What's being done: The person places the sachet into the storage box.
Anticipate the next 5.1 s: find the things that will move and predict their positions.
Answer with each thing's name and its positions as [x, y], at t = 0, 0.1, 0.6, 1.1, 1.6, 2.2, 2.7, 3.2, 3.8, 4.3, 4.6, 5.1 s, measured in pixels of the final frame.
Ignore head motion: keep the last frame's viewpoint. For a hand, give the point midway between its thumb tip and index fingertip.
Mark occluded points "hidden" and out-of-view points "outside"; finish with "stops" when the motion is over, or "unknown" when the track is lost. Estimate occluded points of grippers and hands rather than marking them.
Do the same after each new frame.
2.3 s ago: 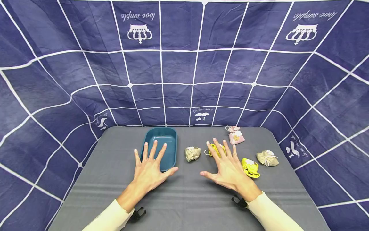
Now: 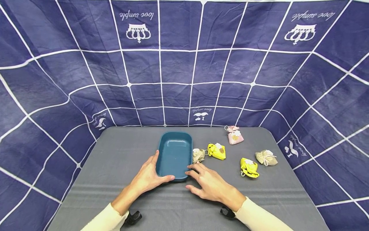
beige drawstring sachet: [198, 155] [198, 155] [198, 155] [198, 155] [199, 158] [203, 166] [203, 166] [205, 166] [205, 163] [201, 153] [198, 147] [187, 138]
right hand: [183, 183] [184, 183] [187, 172] [192, 155] [197, 158] [199, 169] [199, 170] [198, 168] [198, 164] [196, 153] [192, 146] [180, 137]

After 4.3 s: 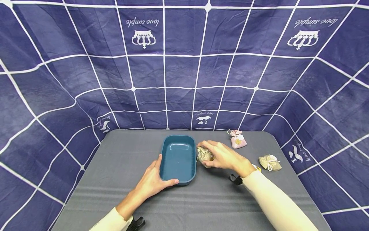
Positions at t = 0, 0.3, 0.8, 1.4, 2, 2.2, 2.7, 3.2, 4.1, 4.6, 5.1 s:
beige drawstring sachet: [205, 156] [202, 150] [190, 141] [176, 139] [173, 145] stops
right hand: [199, 157] [195, 150] [183, 141] [170, 139] [166, 141] [165, 141] [173, 142] [187, 144] [211, 154] [213, 157] [214, 156]

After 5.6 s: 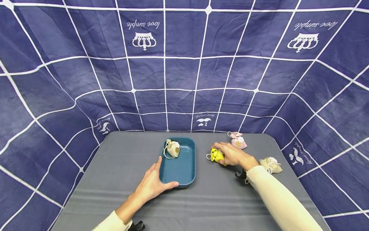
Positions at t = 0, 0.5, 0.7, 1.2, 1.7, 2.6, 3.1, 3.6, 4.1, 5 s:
yellow drawstring sachet: [217, 155] [216, 152] [215, 151] [210, 147] [203, 144] [189, 141] [186, 141] [184, 143] [184, 149] [184, 149]
right hand: [215, 158] [212, 154] [211, 152] [205, 148] [197, 145] [183, 142] [180, 142] [178, 143] [179, 142] [197, 140]

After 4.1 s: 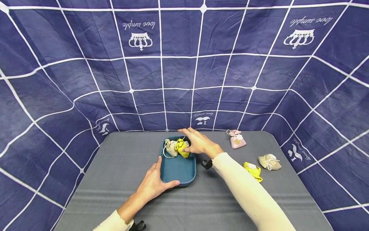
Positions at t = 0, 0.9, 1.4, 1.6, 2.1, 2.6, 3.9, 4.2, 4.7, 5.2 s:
pink drawstring sachet: [237, 140] [237, 140] [237, 140] [237, 140] [237, 140] [235, 139] [233, 139] [233, 139] [231, 139] [228, 138]
right hand: [177, 142] [195, 139] [209, 136] [214, 135] [227, 133] [232, 135] [234, 139] [234, 139] [233, 138] [229, 138]

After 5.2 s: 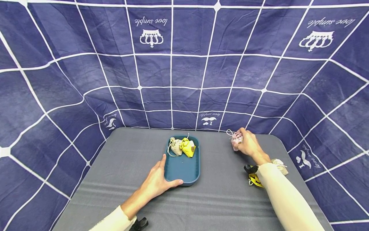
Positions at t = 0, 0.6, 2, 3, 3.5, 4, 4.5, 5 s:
pink drawstring sachet: [236, 141] [229, 139] [198, 143] [177, 148] [173, 150] [175, 158] stops
right hand: [236, 140] [227, 139] [194, 142] [172, 150] [168, 151] [169, 152] [177, 150] [195, 152]

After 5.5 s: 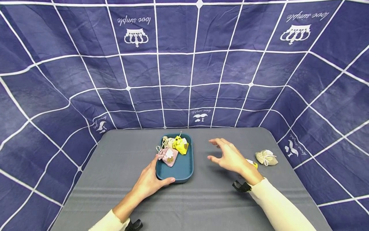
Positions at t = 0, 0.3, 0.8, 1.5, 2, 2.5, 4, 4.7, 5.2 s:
yellow drawstring sachet: [253, 164] [253, 164] [253, 164] [244, 168] [243, 168] [242, 168] [229, 162] [223, 161] [217, 160]
right hand: [207, 151] [218, 155] [235, 166] [242, 176] [239, 169] [238, 171] [228, 164] [221, 163] [216, 162]

